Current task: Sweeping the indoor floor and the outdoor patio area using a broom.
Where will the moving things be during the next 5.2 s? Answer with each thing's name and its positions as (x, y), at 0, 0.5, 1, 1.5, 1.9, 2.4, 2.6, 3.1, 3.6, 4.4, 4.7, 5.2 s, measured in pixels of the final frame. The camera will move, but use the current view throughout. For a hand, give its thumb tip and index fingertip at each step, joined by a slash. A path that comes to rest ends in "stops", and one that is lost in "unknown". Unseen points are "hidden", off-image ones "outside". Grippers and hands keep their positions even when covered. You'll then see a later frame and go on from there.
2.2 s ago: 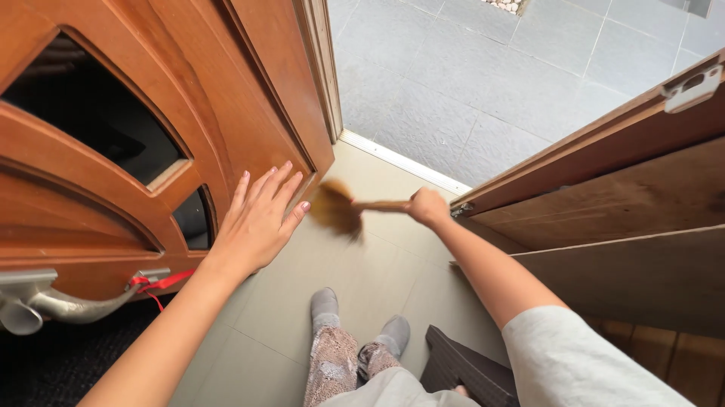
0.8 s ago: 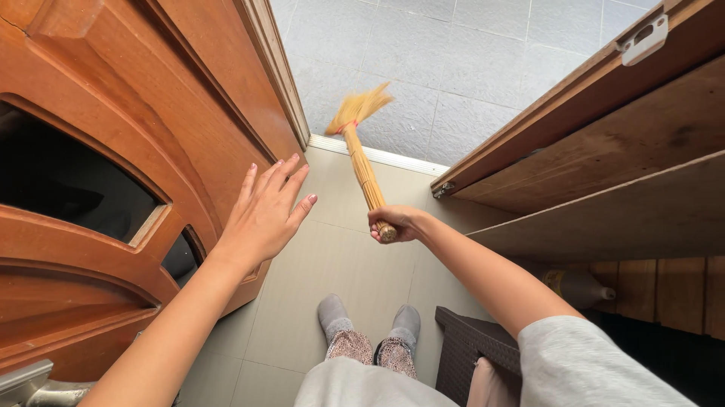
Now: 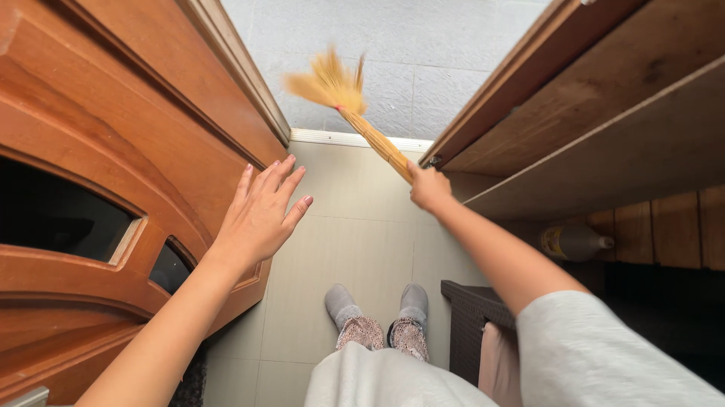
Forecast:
straw broom: (362, 127) (481, 257) (590, 285) (406, 207) (302, 297) (365, 222) (351, 226) (348, 357) (364, 156) (356, 63) (346, 108) outside
left hand: (307, 202)/(299, 170) (426, 211)/(425, 178) (512, 242)/(507, 208) (405, 224)/(398, 187) (336, 214)/(325, 176) (321, 276)/(301, 241) (334, 275)/(315, 244) (341, 272)/(323, 240) (320, 227)/(301, 193) (287, 12)/outside outside outside
right hand: (415, 187)/(408, 163) (575, 266)/(560, 237) (599, 314)/(601, 311) (435, 230)/(430, 239) (368, 285)/(371, 291) (401, 260)/(412, 265) (390, 269)/(392, 270) (390, 336)/(391, 318) (413, 195)/(413, 189) (393, 112)/(396, 105) (400, 94)/(406, 94) (444, 23)/(448, 16)

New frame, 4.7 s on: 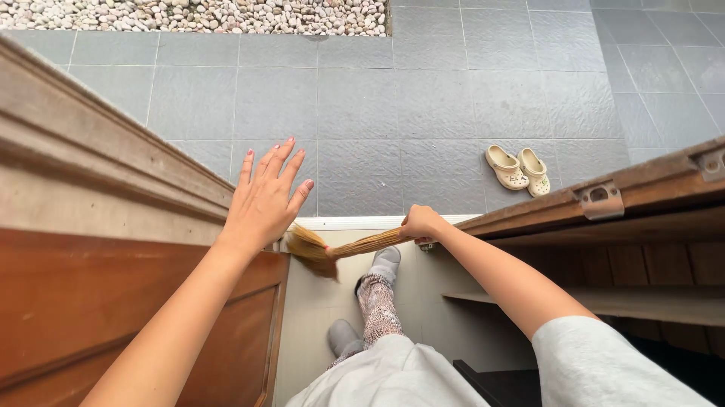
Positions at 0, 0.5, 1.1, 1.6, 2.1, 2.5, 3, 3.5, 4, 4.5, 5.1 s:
straw broom: (346, 250) (390, 93) (437, 132) (419, 33) (354, 65) (280, 25) outside (263, 42) outside (172, 30) outside
left hand: (308, 184)/(298, 151) (358, 89)/(351, 64) (370, 28)/(369, 8) outside outside outside outside outside outside outside outside
right hand: (399, 234)/(403, 227) (431, 150)/(434, 139) (435, 135)/(439, 145) (431, 80)/(438, 79) (374, 74)/(371, 83) (321, 38)/(318, 36) (358, 8)/(360, 9) (303, 28)/(295, 28) outside (207, 10)/(202, 12) outside

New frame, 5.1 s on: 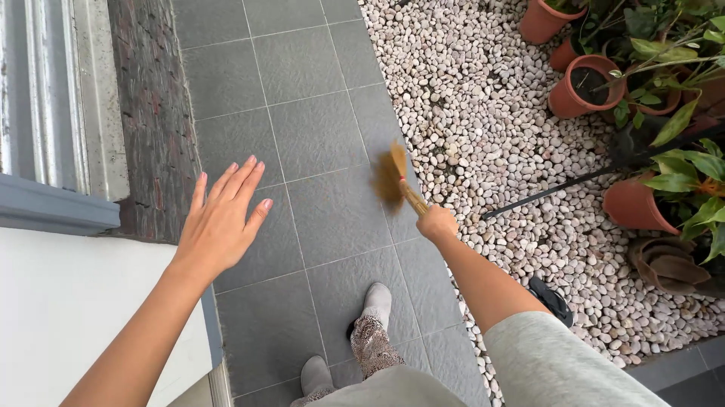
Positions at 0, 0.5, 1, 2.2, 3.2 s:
straw broom: (406, 189) (320, 178) (321, 170) (323, 106) (380, 170)
left hand: (267, 202)/(257, 164) (301, 137)/(288, 101) (230, 115)/(213, 82) (173, 40)/(165, 12) (368, 35)/(375, 11)
right hand: (419, 219)/(431, 219) (372, 202)/(378, 194) (363, 188)/(374, 184) (343, 138)/(358, 140) (412, 194)/(424, 195)

